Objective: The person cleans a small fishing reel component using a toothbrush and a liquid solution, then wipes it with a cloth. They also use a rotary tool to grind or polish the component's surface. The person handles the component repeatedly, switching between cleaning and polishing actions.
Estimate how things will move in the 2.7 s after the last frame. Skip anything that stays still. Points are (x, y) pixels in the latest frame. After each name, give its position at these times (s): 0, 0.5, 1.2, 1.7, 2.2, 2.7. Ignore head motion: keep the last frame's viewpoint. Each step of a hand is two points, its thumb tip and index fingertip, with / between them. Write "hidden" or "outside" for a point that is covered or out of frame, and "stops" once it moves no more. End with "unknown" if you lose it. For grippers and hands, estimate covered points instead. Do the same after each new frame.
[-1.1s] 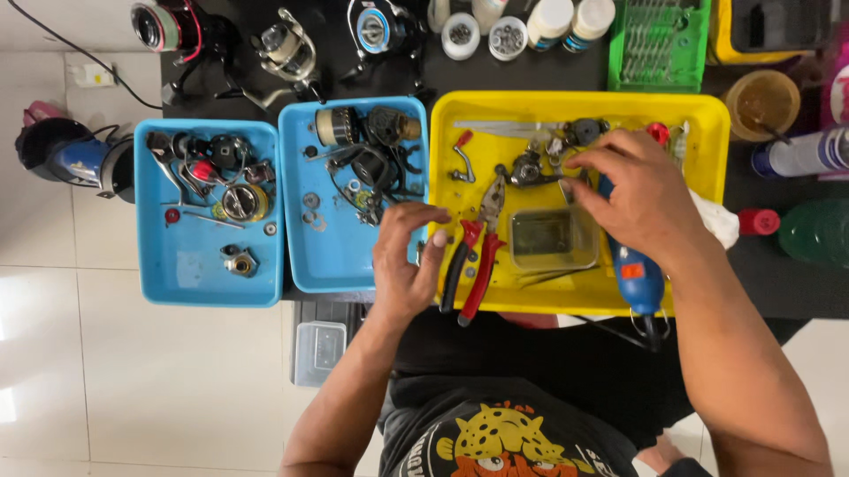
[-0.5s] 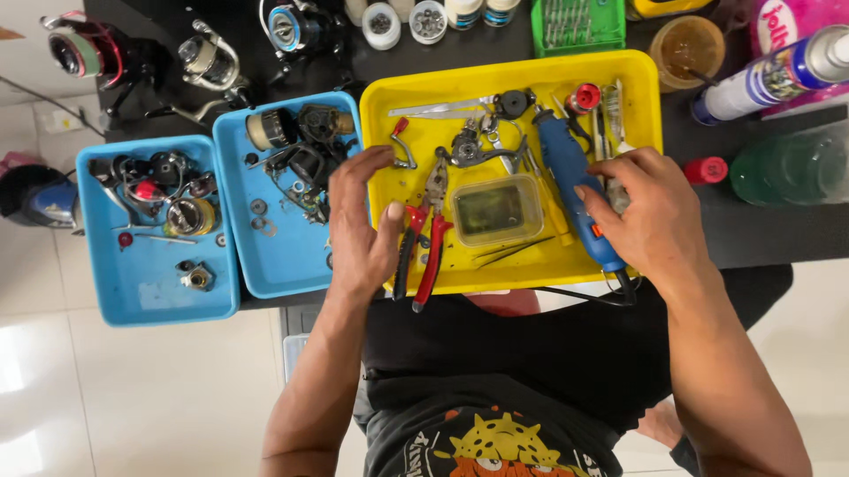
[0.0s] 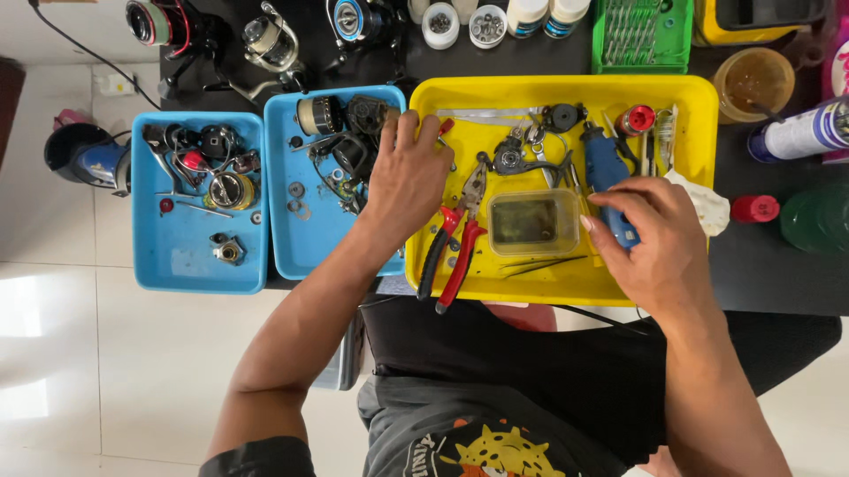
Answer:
silver reel handle with red knob: (442, 134) (519, 186) (553, 223) (560, 219) (462, 140) (446, 136)
left hand: (436, 159)/(435, 161) (511, 207)/(507, 187) (550, 249)/(554, 207) (538, 239)/(536, 214) (454, 155)/(454, 133) (450, 178)/(448, 164)
right hand: (589, 215)/(596, 197) (528, 221)/(545, 154) (542, 237)/(544, 221) (588, 226)/(585, 211) (537, 181)/(543, 125) (544, 191)/(544, 154)

